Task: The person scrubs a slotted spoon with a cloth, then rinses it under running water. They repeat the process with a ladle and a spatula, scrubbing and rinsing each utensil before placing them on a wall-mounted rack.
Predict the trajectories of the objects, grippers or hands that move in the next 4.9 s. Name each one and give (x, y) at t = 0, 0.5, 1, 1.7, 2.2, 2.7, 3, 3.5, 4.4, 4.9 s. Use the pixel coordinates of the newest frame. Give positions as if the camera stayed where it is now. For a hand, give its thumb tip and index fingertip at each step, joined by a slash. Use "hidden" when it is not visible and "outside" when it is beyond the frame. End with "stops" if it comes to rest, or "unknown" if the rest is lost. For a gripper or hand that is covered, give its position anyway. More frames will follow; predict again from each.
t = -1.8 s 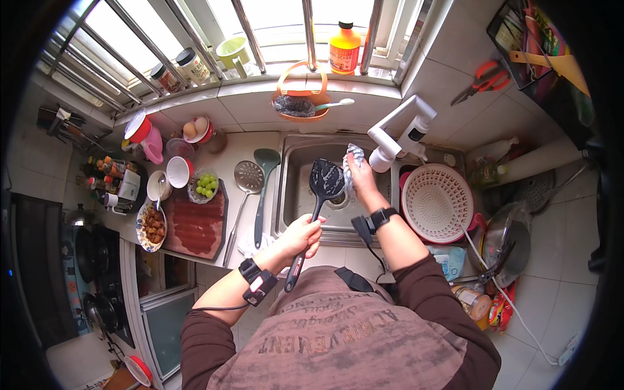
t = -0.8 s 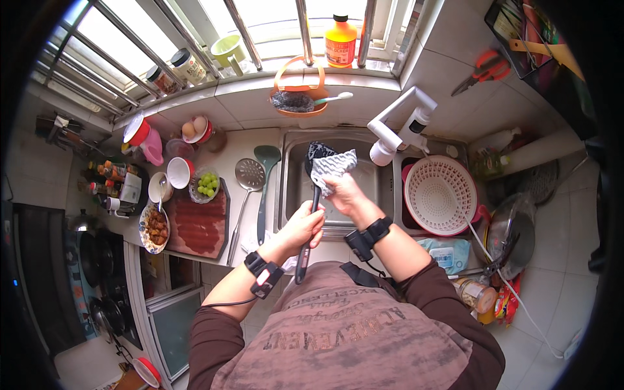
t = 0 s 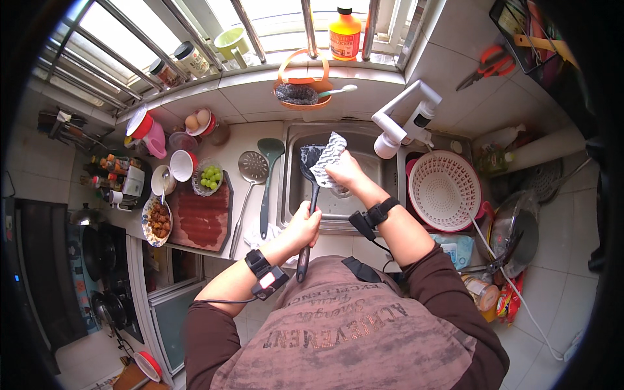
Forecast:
black plastic spatula: (315, 193) (310, 200) (321, 196) (321, 200) (298, 197) (310, 207) (317, 204) (286, 185) (316, 208) (317, 197)
grey and white striped dishcloth: (330, 159) (341, 155) (325, 159) (319, 163) (345, 152) (349, 150) (316, 170) (342, 162) (310, 181) (341, 165)
left hand: (321, 211)/(319, 212) (314, 220)/(310, 222) (329, 214)/(322, 216) (328, 217)/(322, 219) (305, 211)/(300, 219) (313, 226)/(309, 229) (325, 219)/(318, 221) (290, 197)/(295, 196) (324, 217)/(323, 206) (316, 221)/(318, 209)
right hand: (322, 169)/(330, 158) (342, 163)/(343, 155) (321, 167)/(325, 148) (319, 168)/(320, 148) (338, 156)/(340, 147) (344, 149)/(344, 142) (312, 181)/(309, 163) (339, 162)/(336, 151) (315, 183)/(312, 164) (346, 153)/(336, 153)

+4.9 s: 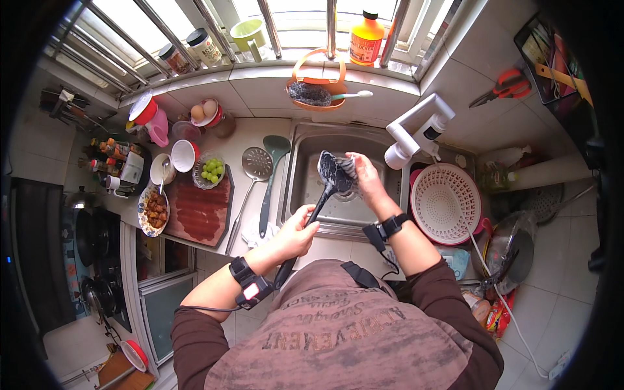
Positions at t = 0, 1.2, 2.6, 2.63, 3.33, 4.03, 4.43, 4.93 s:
black plastic spatula: (322, 201) (334, 206) (323, 194) (323, 194) (336, 198) (329, 202) stops
grey and white striped dishcloth: (348, 170) (337, 176) (329, 164) (329, 165) (360, 159) (339, 177) (343, 179) (337, 170)
left hand: (319, 225)/(321, 213) (338, 217)/(338, 218) (323, 201)/(330, 197) (323, 202)/(330, 198) (329, 233)/(337, 223) (324, 243)/(330, 227) (325, 248)/(333, 234) (333, 235)/(337, 223)
right hand: (354, 159)/(344, 157) (333, 186)/(340, 186) (332, 162)/(328, 161) (333, 162)/(328, 161) (357, 150)/(352, 152) (338, 163)/(332, 151) (342, 163)/(337, 153) (334, 175)/(329, 159)

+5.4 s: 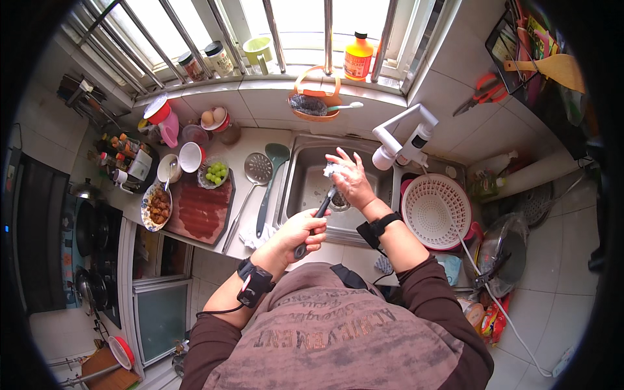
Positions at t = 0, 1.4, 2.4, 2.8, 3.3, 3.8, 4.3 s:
black plastic spatula: (326, 201) (321, 209) (324, 208) (321, 210) (312, 206) (315, 210) (314, 212)
grey and white striped dishcloth: (334, 172) (332, 180) (326, 193) (326, 188) (330, 188) (324, 185) (327, 184)
left hand: (325, 220)/(329, 214) (311, 212)/(318, 216) (303, 238)/(307, 219) (298, 247)/(303, 229) (289, 243)/(296, 226) (293, 248)/(299, 230) (288, 250)/(296, 233)
right hand: (331, 180)/(325, 176) (331, 183)/(333, 176) (323, 196)/(323, 192) (326, 196)/(323, 185) (332, 198)/(327, 187) (329, 193)/(324, 185) (327, 191)/(324, 184)

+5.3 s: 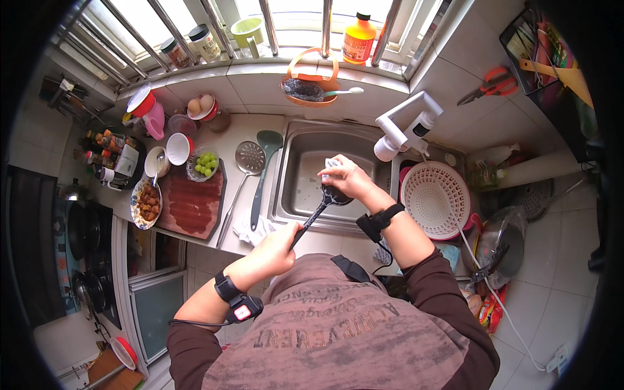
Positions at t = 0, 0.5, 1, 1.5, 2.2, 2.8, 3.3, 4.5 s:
black plastic spatula: (322, 208) (305, 191) (309, 194) (306, 187) (303, 184) (299, 194) (298, 206) (280, 167)
grey and white striped dishcloth: (332, 167) (343, 165) (344, 165) (324, 159) (324, 152) (334, 155) (316, 163) (302, 169)
left hand: (288, 246)/(300, 228) (281, 238)/(286, 216) (285, 241)/(290, 219) (288, 234)/(290, 212) (291, 235)/(292, 211) (284, 247)/(287, 224) (290, 245)/(297, 222) (300, 208)/(287, 189)
right hand: (326, 183)/(323, 176) (335, 171)/(334, 161) (339, 150)/(347, 139) (325, 159)/(334, 138) (318, 161)/(342, 134) (331, 153)/(332, 149) (315, 171)/(319, 152) (292, 166)/(293, 164)

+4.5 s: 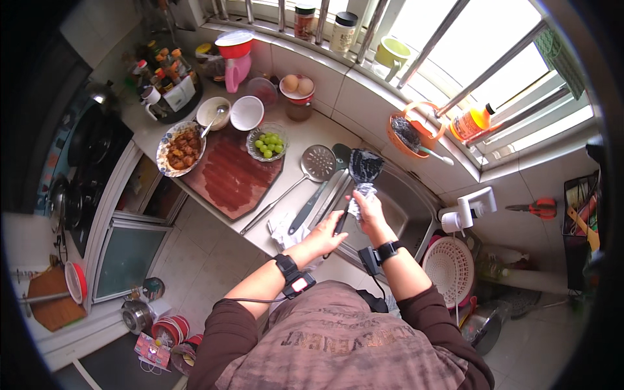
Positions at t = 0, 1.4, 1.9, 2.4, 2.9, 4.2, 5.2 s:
grey and white striped dishcloth: (362, 198) (361, 192) (398, 206) (389, 233) (405, 206) (406, 223) (407, 235)
steel slotted skimmer spoon: (298, 180) (319, 191) (372, 228) (359, 222) (378, 208) (368, 198) (363, 201)
left hand: (347, 234)/(342, 211) (309, 226)/(300, 219) (357, 250)/(349, 245) (378, 208)/(389, 199) (395, 193)/(407, 200) (378, 178)/(401, 194) (368, 179)/(395, 191)
right hand: (355, 191)/(355, 189) (365, 182)/(359, 179) (395, 204)/(395, 197) (390, 227)/(387, 222) (400, 221)/(410, 203) (402, 236)/(398, 230) (408, 245)/(404, 240)

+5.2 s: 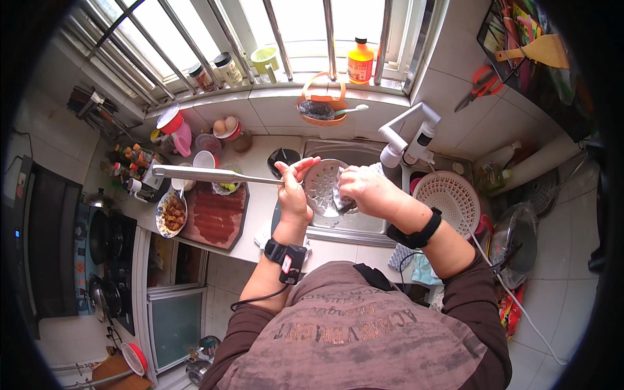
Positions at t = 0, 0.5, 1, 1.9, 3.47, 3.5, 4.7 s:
grey and white striped dishcloth: (345, 190) (319, 190) (342, 192) (327, 182) (360, 181) (358, 182) (341, 191)
steel slotted skimmer spoon: (291, 182) (291, 185) (284, 182) (299, 174) (312, 176) (313, 176) (307, 185)
left hand: (276, 164)/(312, 161) (283, 165)/(318, 159) (273, 163)/(312, 173) (293, 159)/(324, 161) (253, 138)/(259, 156) (257, 141)/(262, 159) (272, 140)/(265, 165)
right hand: (353, 197)/(345, 195) (320, 211)/(312, 191) (355, 204)/(342, 202) (338, 197)/(322, 191) (356, 165)/(347, 173) (356, 165)/(348, 172) (342, 186)/(343, 183)

